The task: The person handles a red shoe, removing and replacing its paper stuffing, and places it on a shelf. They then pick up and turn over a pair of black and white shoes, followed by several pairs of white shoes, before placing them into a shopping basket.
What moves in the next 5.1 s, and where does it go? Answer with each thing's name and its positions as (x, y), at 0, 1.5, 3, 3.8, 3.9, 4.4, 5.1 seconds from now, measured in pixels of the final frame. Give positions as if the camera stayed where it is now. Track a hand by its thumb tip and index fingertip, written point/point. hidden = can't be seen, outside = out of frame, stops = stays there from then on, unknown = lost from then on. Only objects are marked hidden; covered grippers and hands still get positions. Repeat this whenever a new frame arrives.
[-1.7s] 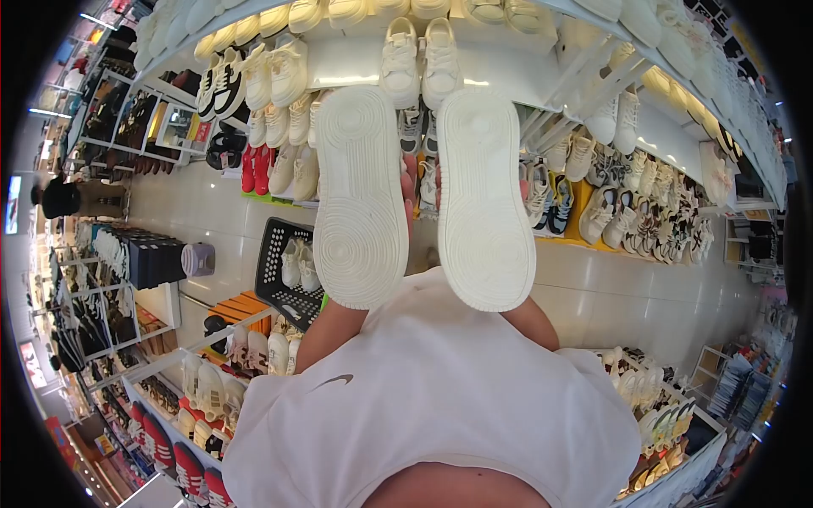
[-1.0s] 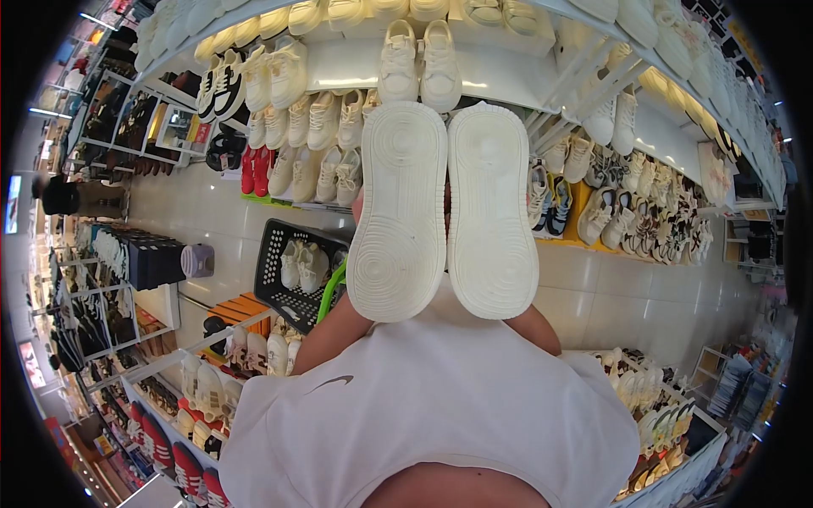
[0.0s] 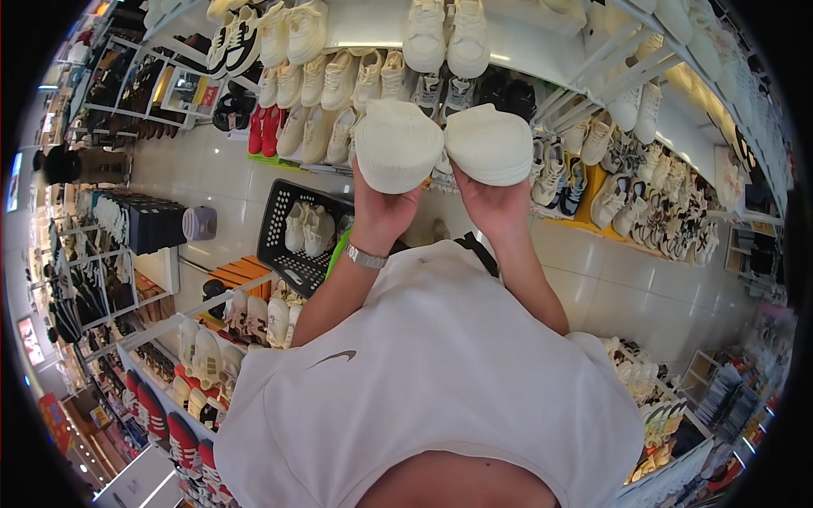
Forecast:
white sneaker with pink laces: (398, 146) (383, 138) (390, 165) (386, 171) (395, 174) (399, 175) (326, 79)
white sneaker with pink laces: (489, 145) (481, 148) (452, 163) (452, 168) (452, 170) (449, 167) (378, 73)
left hand: (365, 144)/(393, 131) (369, 170)/(347, 123) (344, 145)/(384, 128) (360, 135)/(384, 135) (383, 140)/(399, 144) (386, 148)/(390, 149) (316, 85)/(312, 78)
right hand: (519, 147)/(491, 126) (484, 197)/(494, 129) (473, 136)/(447, 134) (457, 140)/(461, 135) (449, 142)/(467, 134) (439, 156)/(465, 131) (364, 55)/(402, 44)

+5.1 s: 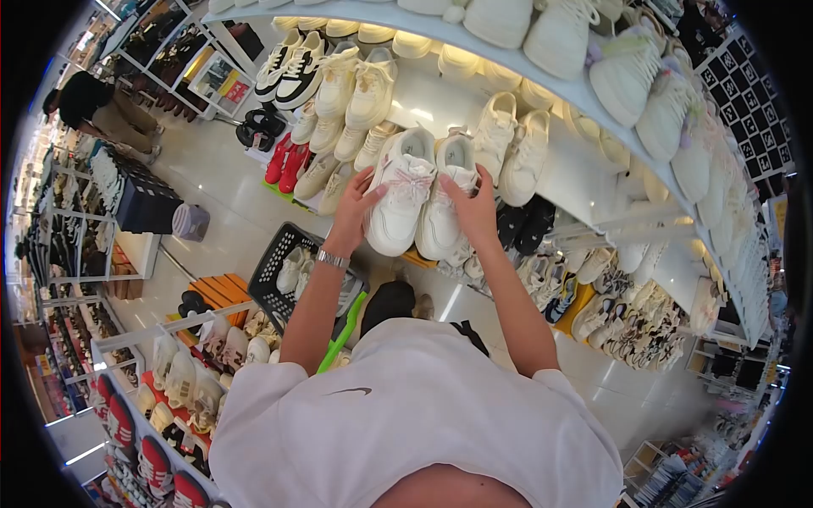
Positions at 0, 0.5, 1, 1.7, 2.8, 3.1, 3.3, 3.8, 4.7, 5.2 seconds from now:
white sneaker with pink laces: (400, 192) (405, 127) (407, 121) (409, 115) (411, 103) stops
white sneaker with pink laces: (447, 197) (448, 137) (454, 133) (455, 125) (449, 117) stops
left hand: (383, 187)/(375, 167) (388, 115)/(397, 115) (388, 106)/(398, 109) (409, 129)/(384, 127) (393, 124)/(368, 135) (367, 118)/(354, 118) (365, 119)/(353, 117) (354, 123)/(320, 123) (335, 112)/(307, 108) (334, 153)/(316, 147)
right hand: (444, 180)/(475, 169) (431, 102)/(465, 104) (440, 96)/(467, 101) (443, 90)/(471, 94) (426, 121)/(463, 105) (419, 149)/(439, 116) (421, 148)/(438, 117) (426, 139)/(445, 111) (441, 80)/(463, 59) (422, 156)/(423, 117)

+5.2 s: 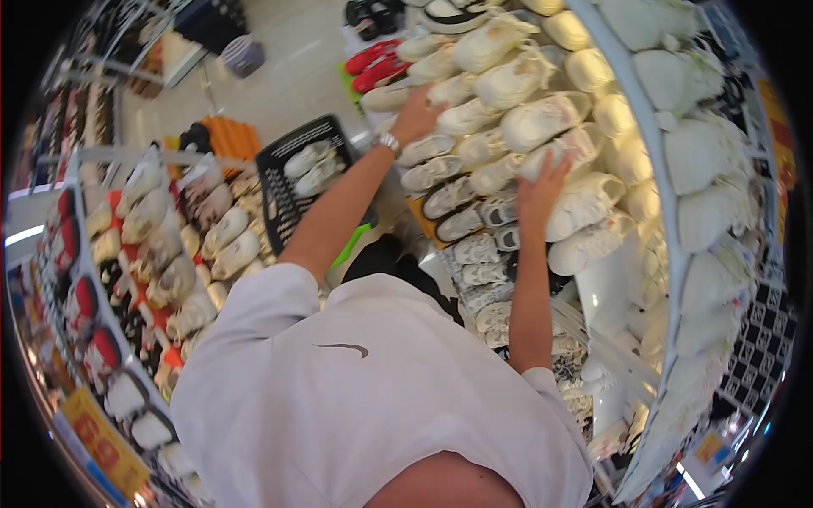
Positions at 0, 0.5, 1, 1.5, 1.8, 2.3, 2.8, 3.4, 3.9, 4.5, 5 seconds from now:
white sneaker with yellow stripe and cartoon heel: (309, 160) (309, 160) (309, 160) (313, 155) (312, 155) (281, 158) (286, 225) (443, 374) (462, 372) (471, 341) (484, 326)
white sneaker with yellow stripe, cartoon heel and price tag: (319, 177) (319, 177) (319, 177) (324, 176) (325, 178) (311, 174) (359, 232) (479, 396) (485, 429) (502, 383) (513, 375)
left hand: (445, 106)/(430, 85) (298, 242)/(290, 238) (297, 195)/(291, 184) (302, 171)/(296, 155) (304, 171)/(297, 156) (280, 182)/(264, 162) (246, 230)/(253, 201) (434, 368)/(456, 362) (456, 358)/(472, 370) (462, 322)/(490, 334) (493, 302)/(513, 317)
right hand: (522, 177)/(553, 149) (363, 220)/(366, 206) (315, 200)/(322, 202) (307, 178)/(317, 180) (311, 176)/(324, 177) (292, 190)/(311, 168) (329, 285)/(345, 226) (486, 429)/(489, 398) (487, 464)/(495, 439) (509, 424)/(513, 396) (512, 415)/(516, 381)

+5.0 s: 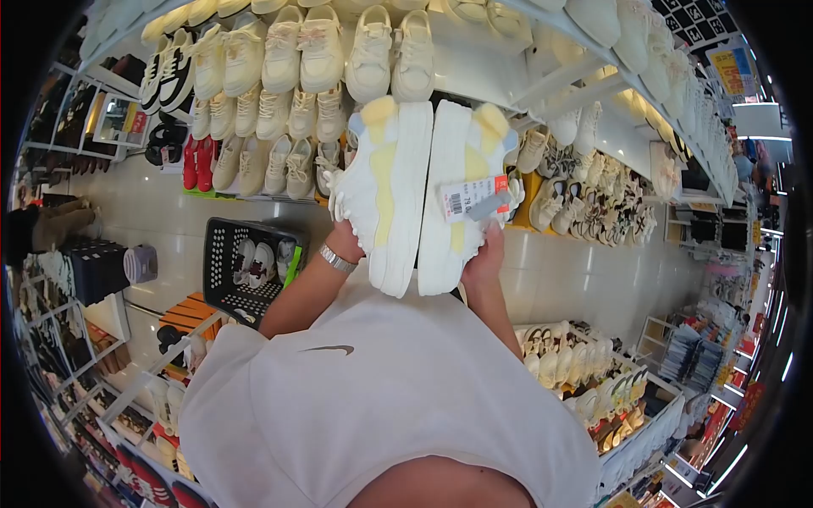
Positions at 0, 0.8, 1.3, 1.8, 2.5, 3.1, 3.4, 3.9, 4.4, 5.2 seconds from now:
white sneaker with yellow stripe and cartoon heel: (387, 194) (408, 170) (405, 163) (392, 164) (393, 175) (453, 189) (483, 206) (474, 201) (431, 179) (391, 129)
white sneaker with yellow stripe, cartoon heel and price tag: (465, 197) (486, 170) (477, 162) (465, 168) (475, 173) hidden hidden hidden (483, 176) (471, 149)
left hand: (355, 171)/(393, 161) (362, 151)/(408, 142) (366, 140)/(407, 135) (352, 158)/(389, 141) (348, 138)/(377, 138) (421, 195)/(413, 148) (467, 236)/(436, 158) (454, 219)/(420, 161) (393, 143)/(417, 142) (375, 93)/(407, 95)
right hand: (496, 222)/(468, 196) (514, 183)/(484, 168) (497, 168)/(471, 158) (501, 193)/(468, 170) (516, 203)/(495, 171) (496, 185)/(464, 170) (497, 199)/(468, 183) (497, 189)/(470, 175) (488, 166)/(458, 156) (503, 136)/(479, 127)

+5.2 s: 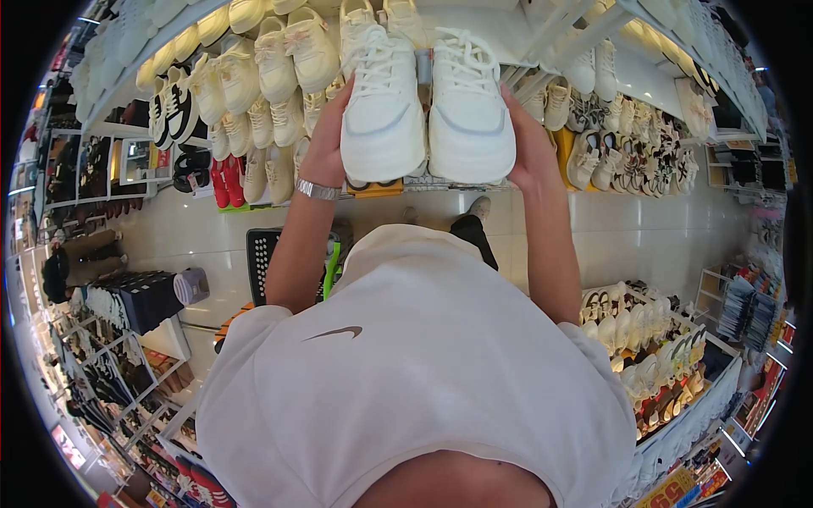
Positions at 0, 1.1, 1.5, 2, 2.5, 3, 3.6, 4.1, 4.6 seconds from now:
white sneaker with yellow stripe and cartoon heel: (382, 108) (359, 134) (355, 143) (364, 124) (433, 187) (426, 166) (397, 164) (430, 154) (470, 87)
white sneaker with yellow stripe, cartoon heel and price tag: (470, 110) (426, 131) (422, 140) (428, 167) (512, 219) (510, 186) (491, 173) (491, 161) (520, 94)
left hand: (355, 77)/(388, 70) (355, 114)/(387, 110) (358, 116)/(386, 110) (340, 134)/(365, 110) (400, 238)/(408, 135) (409, 183)/(411, 127) (399, 126)/(442, 132) (403, 107)/(436, 121) (454, 40)/(476, 54)
right hand: (504, 90)/(478, 86) (482, 116)/(455, 95) (480, 139)/(446, 117) (480, 189)/(465, 167) (523, 179)/(488, 172) (539, 172)/(500, 167) (494, 145)/(458, 152) (517, 147)/(490, 141) (534, 92)/(522, 87)

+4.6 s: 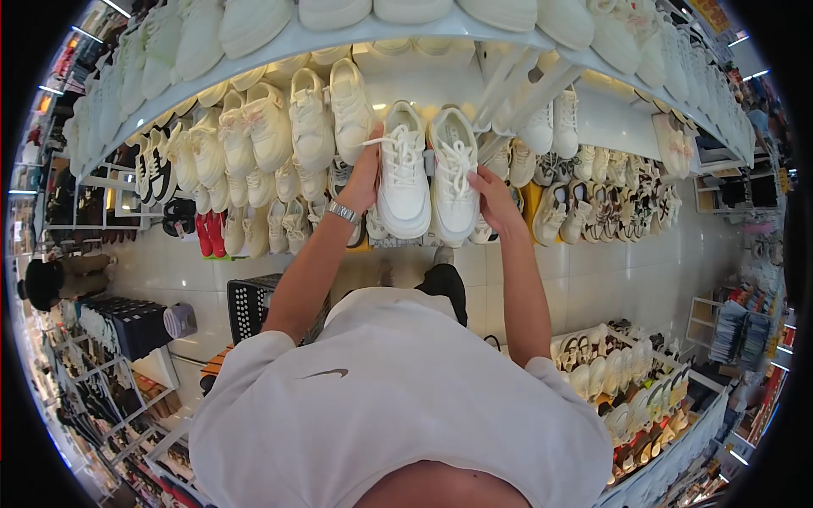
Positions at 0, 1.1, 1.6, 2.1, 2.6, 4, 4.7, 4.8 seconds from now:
white sneaker with yellow stripe and cartoon heel: (404, 171) (405, 124) (401, 107) stops
white sneaker with yellow stripe, cartoon heel and price tag: (455, 175) (449, 125) (445, 115) stops
black shopping basket with green handle: (271, 311) (271, 311) (271, 311) (271, 311) (271, 311) (331, 322) (366, 321) (371, 321)
left hand: (381, 128)/(408, 137) (416, 122)/(382, 107) (423, 110)/(380, 87) (422, 130)/(379, 113) (384, 203)/(362, 190) (380, 364)/(377, 366) (443, 359)/(438, 363) (451, 358)/(446, 362)
right hand: (467, 175)/(460, 164) (458, 149)/(465, 140) (456, 142)/(449, 152) (456, 127)/(446, 139) (456, 126)/(446, 138) (381, 365)/(372, 360) (444, 361)/(436, 358) (455, 362)/(446, 358)

